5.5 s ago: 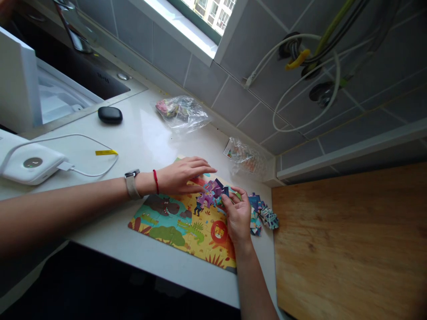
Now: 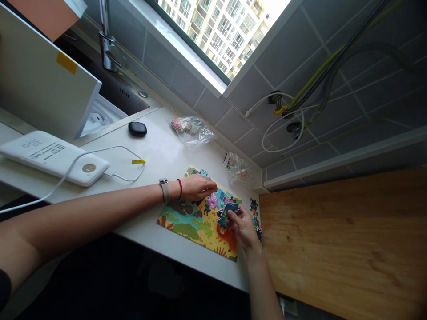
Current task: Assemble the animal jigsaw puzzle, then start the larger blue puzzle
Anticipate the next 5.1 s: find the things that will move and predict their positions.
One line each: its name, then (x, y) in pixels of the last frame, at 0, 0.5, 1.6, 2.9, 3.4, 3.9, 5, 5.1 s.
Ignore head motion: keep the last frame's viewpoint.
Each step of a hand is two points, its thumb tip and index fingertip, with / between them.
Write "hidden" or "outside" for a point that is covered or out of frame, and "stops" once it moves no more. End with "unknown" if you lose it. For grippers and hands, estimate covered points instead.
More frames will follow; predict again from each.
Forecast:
stack of dark blue puzzle pieces: (230, 212) (224, 204) (226, 222) (232, 230) (240, 234) (237, 229) (231, 232) (233, 234)
left hand: (213, 191)/(214, 194) (214, 216)/(228, 197) (209, 208)/(205, 212) (204, 227)/(210, 232) (207, 226)/(205, 227) unknown
right hand: (228, 210)/(229, 205) (224, 207)/(227, 202) (223, 222)/(226, 218) (227, 229)/(228, 227) (235, 231)/(236, 231) (233, 227)/(234, 226) (228, 233)/(232, 228) (230, 234)/(233, 228)

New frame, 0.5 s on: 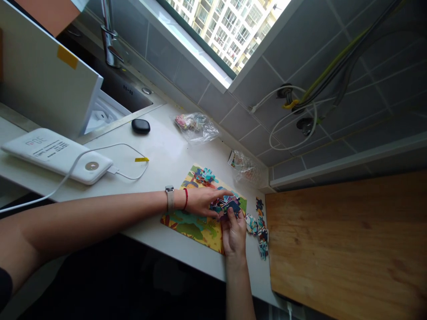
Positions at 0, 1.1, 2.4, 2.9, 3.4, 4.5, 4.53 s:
stack of dark blue puzzle pieces: (230, 205) (232, 224) (238, 232) (246, 237) (243, 231) (237, 234) (239, 236)
left hand: (219, 216)/(233, 197) (214, 208)/(210, 212) (209, 227)/(215, 233) (211, 226)/(210, 227) unknown
right hand: (229, 207)/(232, 202) (228, 222)/(231, 218) (232, 230)/(232, 227) (241, 232)/(242, 231) (238, 228)/(239, 227) (233, 234)/(237, 228) (235, 235)/(238, 229)

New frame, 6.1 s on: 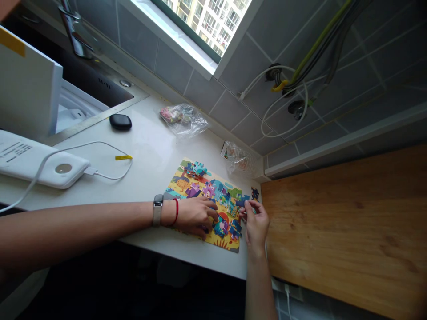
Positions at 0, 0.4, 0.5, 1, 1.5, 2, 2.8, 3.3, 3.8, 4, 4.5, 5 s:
teal and white puzzle piece: (246, 213) (246, 213) (246, 213) (246, 213) (246, 213) (248, 212) (227, 184) (220, 184) (235, 180) (241, 179) (241, 182) (241, 185)
left hand: (207, 238)/(207, 233) (206, 238)/(208, 231) (206, 237)/(208, 231) (206, 231)/(212, 223) (206, 234)/(216, 223) (212, 225)/(212, 219) (213, 224)/(211, 222) (213, 222)/(210, 219) (214, 203)/(216, 204) (213, 196)/(216, 197) (207, 214)/(217, 203) (212, 208)/(216, 205)
right hand: (245, 200)/(247, 202) (228, 219)/(230, 210) (218, 236)/(220, 218) (223, 239)/(222, 230) (240, 224)/(245, 214) (243, 215)/(244, 204) (222, 188)/(223, 178) (218, 188)/(216, 180) (232, 186)/(228, 180) (240, 183)/(236, 182) (237, 183)/(232, 181) (236, 184)/(230, 181)

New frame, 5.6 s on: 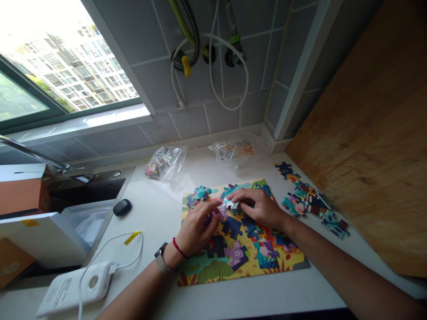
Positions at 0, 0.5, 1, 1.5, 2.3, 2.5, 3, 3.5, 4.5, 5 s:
teal and white puzzle piece: (231, 204) (238, 209) (238, 219) (237, 227) (244, 189) (245, 186) (246, 189) stops
navy and orange puzzle piece: (284, 169) (284, 169) (284, 169) (284, 169) (284, 169) (284, 169) (284, 169) hidden hidden (275, 166)
left hand: (218, 215)/(224, 203) (220, 219)/(225, 200) (221, 215)/(225, 203) (222, 216)/(225, 215) (206, 198)/(207, 196) (210, 201)/(211, 203) (206, 207)/(219, 206) (208, 212)/(219, 211) stops
right hand: (239, 202)/(231, 204) (242, 207)/(240, 208) (241, 217)/(240, 218) (238, 224)/(241, 226) (252, 186)/(245, 186) (255, 183)/(248, 185) (252, 183)/(245, 183) (263, 172)/(257, 170) unknown

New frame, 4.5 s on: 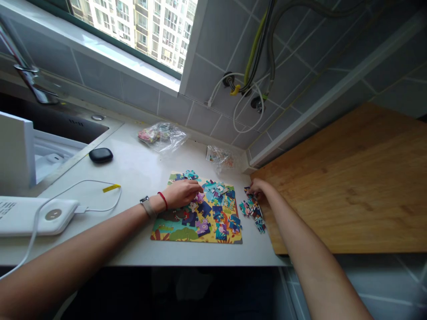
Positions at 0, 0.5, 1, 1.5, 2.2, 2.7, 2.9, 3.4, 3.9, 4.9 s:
navy and orange puzzle piece: hidden (246, 181) (221, 190) (214, 177) (206, 177) (210, 181) (215, 181) (215, 190) (210, 194) hidden
left hand: (196, 192)/(203, 195) (196, 193)/(202, 196) (196, 191)/(203, 193) (192, 177)/(199, 174) (189, 169)/(197, 170) (197, 178)/(200, 179) (198, 190)/(201, 188) stops

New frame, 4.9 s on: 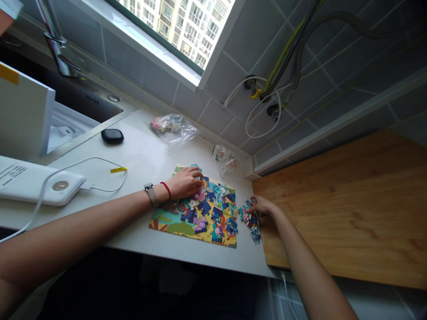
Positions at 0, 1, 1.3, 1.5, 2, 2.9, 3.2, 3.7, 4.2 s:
teal puzzle piece: (253, 202) (248, 198) (235, 184) (212, 180) (192, 180) (204, 182) (209, 181) (201, 192) (199, 193)
left hand: (201, 188)/(202, 188) (202, 186)/(203, 187) (203, 175)/(205, 176) (198, 159)/(199, 161) (195, 156)/(194, 157) (195, 160)/(193, 161) (197, 193)/(204, 177) (191, 207)/(185, 187) (172, 215)/(168, 197)
right hand: (244, 212)/(247, 201) (242, 201)/(250, 197) (234, 184)/(238, 183) (210, 181)/(214, 178) (188, 180)/(192, 178) (203, 184)/(203, 180) (205, 183)/(207, 180) (201, 197)/(198, 187) (198, 198)/(195, 188)

